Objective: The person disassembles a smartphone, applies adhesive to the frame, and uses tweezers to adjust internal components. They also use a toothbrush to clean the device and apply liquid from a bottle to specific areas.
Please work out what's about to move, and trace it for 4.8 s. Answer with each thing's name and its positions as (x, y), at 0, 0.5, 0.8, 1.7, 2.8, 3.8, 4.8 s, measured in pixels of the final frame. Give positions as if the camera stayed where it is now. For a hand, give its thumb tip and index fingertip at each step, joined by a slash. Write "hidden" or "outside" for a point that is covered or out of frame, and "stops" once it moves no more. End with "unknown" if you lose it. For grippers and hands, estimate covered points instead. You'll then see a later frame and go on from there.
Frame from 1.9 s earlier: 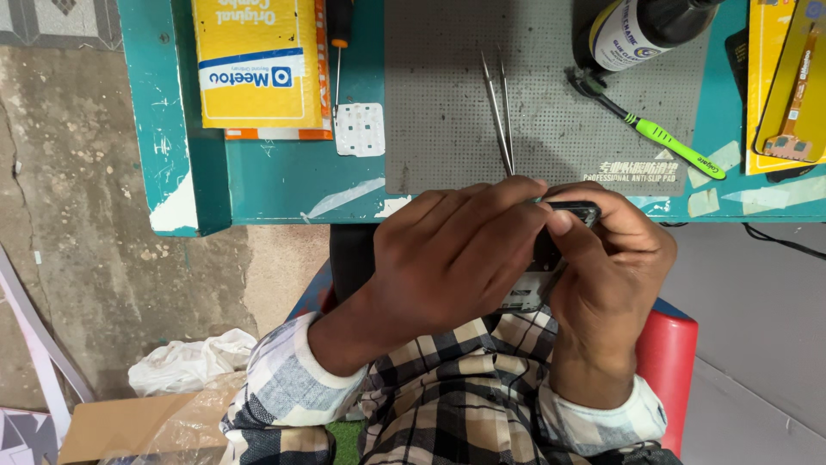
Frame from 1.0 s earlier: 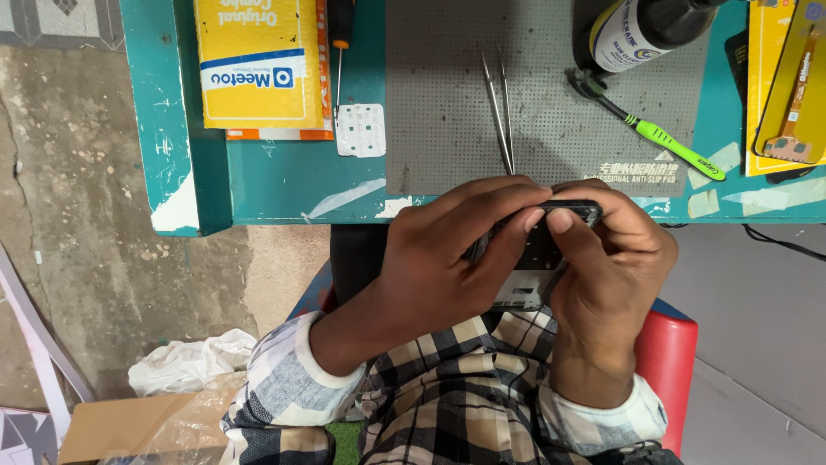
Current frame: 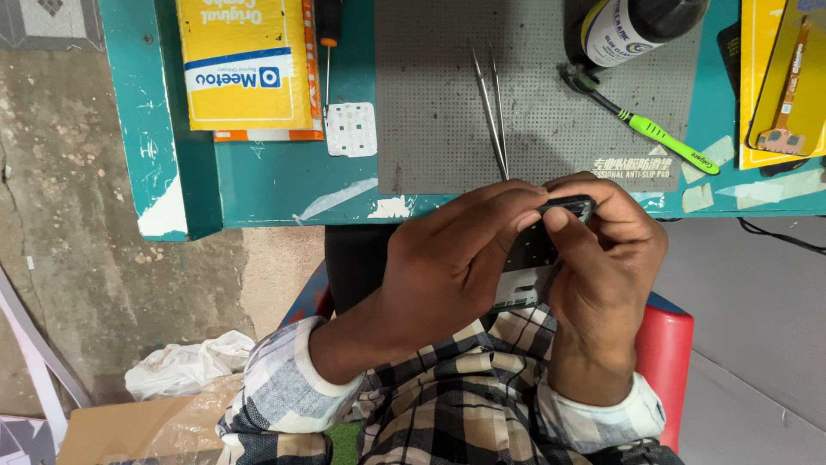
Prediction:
smartphone frame: (524, 254) (528, 252) (545, 264) (534, 252) (561, 264) (514, 241) (511, 241)
left hand: (525, 217)/(533, 192) (524, 225)/(539, 199) (539, 258)/(556, 228) (601, 387)/(599, 392) (556, 312)/(580, 304) (513, 195)/(521, 178) (525, 196)/(518, 180)
right hand: (555, 212)/(550, 206) (558, 221)/(558, 208) (583, 263)/(586, 240) (653, 365)/(649, 364) (608, 293)/(609, 291) (548, 196)/(546, 185) (542, 193)/(535, 190)

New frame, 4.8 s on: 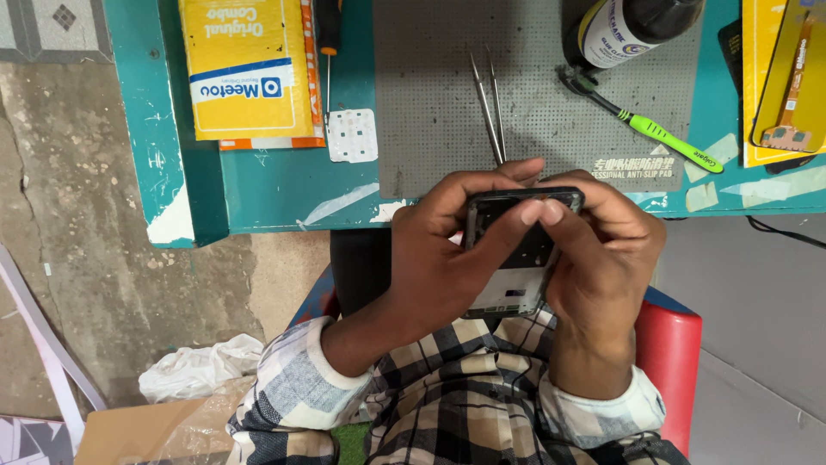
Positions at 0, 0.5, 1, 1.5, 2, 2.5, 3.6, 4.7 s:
smartphone frame: (516, 253) (513, 254) (507, 258) (512, 246) (517, 241) (516, 245) (514, 248) (451, 197)
left hand: (528, 210)/(522, 194) (522, 209)/(519, 188) (515, 196)/(515, 180) (510, 196)/(521, 177) (510, 205)/(521, 185) (507, 201)/(523, 181) (507, 202)/(522, 186) (449, 134)/(442, 121)
right hand: (547, 205)/(540, 202) (545, 205)/(536, 199) (546, 205)/(544, 171) (547, 198)/(547, 183) (555, 206)/(552, 187) (555, 210)/(553, 191) (543, 207)/(549, 195) (611, 139)/(634, 114)

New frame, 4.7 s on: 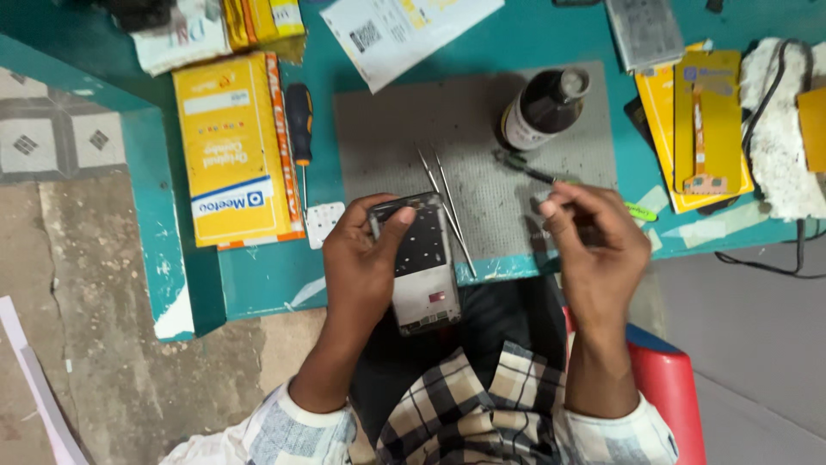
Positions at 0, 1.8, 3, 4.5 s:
smartphone frame: (419, 264) (424, 216) (415, 218) (415, 218)
black adhesive tube: hidden hidden (504, 367) (482, 224)
blue adhesive tube cap: hidden hidden (492, 423) (434, 234)
left hand: (407, 214)/(403, 202) (426, 155)/(397, 125) (499, 334)/(506, 311) (423, 259)/(431, 228)

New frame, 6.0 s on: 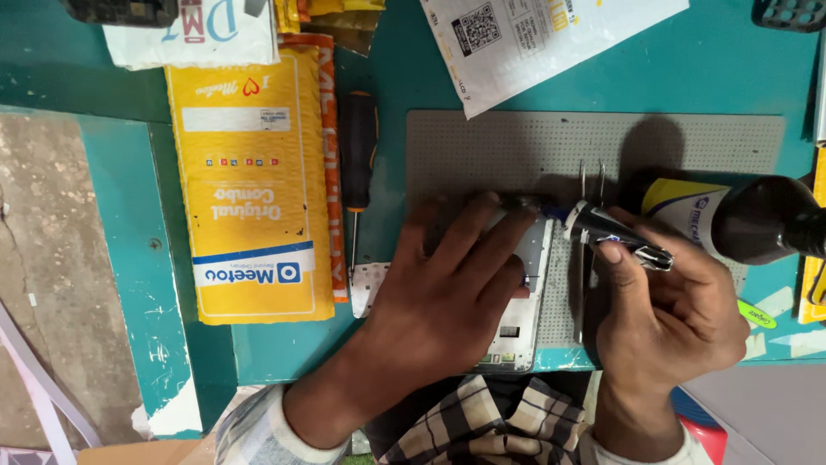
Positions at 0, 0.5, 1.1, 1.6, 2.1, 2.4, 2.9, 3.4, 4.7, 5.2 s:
black adhesive tube: (614, 235) (605, 235) (607, 240) (604, 236) (601, 235) (605, 235) (680, 266) hidden (636, 374) (634, 369)
blue adhesive tube cap: (528, 279) hidden hidden hidden hidden hidden hidden (516, 305) (512, 423) (514, 423)
left hand: (524, 293)/(503, 267) (522, 303)/(500, 274) (519, 312)/(499, 274) (517, 311)/(498, 275) (511, 310)/(496, 270) (510, 307)/(495, 269) (507, 303)/(494, 270) (514, 304)/(514, 285) (539, 431)/(549, 418) (538, 432)/(551, 420)
right hand: (613, 237)/(649, 230) (612, 237)/(643, 233) (609, 237)/(638, 237) (608, 233)/(636, 235) (605, 231)/(632, 233) (606, 229)/(635, 232) (667, 269)/(694, 274) (755, 395)/(778, 384) (638, 388)/(647, 365) (632, 380)/(647, 360)

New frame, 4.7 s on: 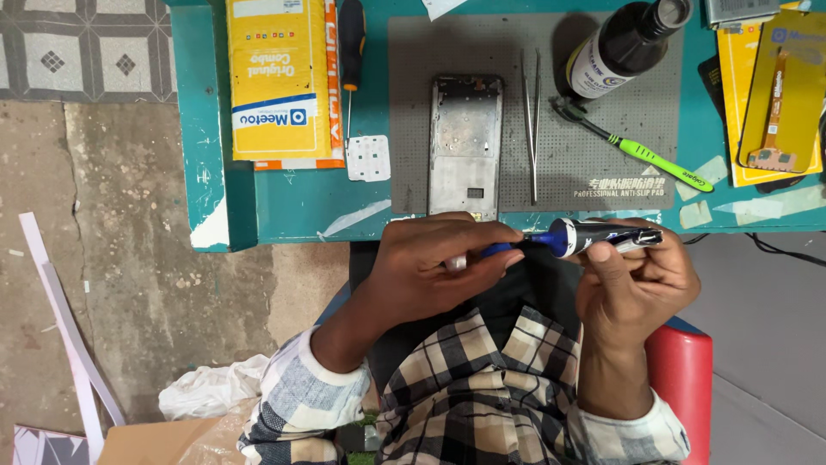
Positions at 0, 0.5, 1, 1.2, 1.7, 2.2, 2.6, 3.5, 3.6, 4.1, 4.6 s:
black adhesive tube: (601, 238) (601, 238) (602, 242) (603, 244) (584, 247) (592, 233) (593, 228) hidden hidden hidden hidden
blue adhesive tube cap: (490, 251) (492, 252) (495, 252) (497, 253) (524, 250) (538, 235) (549, 229) hidden hidden hidden hidden
left hand: (515, 260)/(517, 231) (515, 262)/(519, 234) (516, 264)/(520, 235) (518, 267)/(521, 236) (512, 268)/(528, 231) (525, 253)/(546, 227) (523, 244)/(540, 216) (455, 119)/(443, 62) (444, 115)/(424, 41) (449, 117)/(424, 53) (450, 114)/(427, 55)
right hand: (603, 243)/(610, 233) (599, 244)/(612, 231) (603, 246)/(613, 235) (601, 248)/(612, 235) (581, 245)/(596, 226) (592, 234)/(596, 221) (589, 235)/(594, 223) (798, 113)/(765, 102) (628, 163)/(618, 154) (482, 123)/(473, 83) (478, 112)/(474, 73)

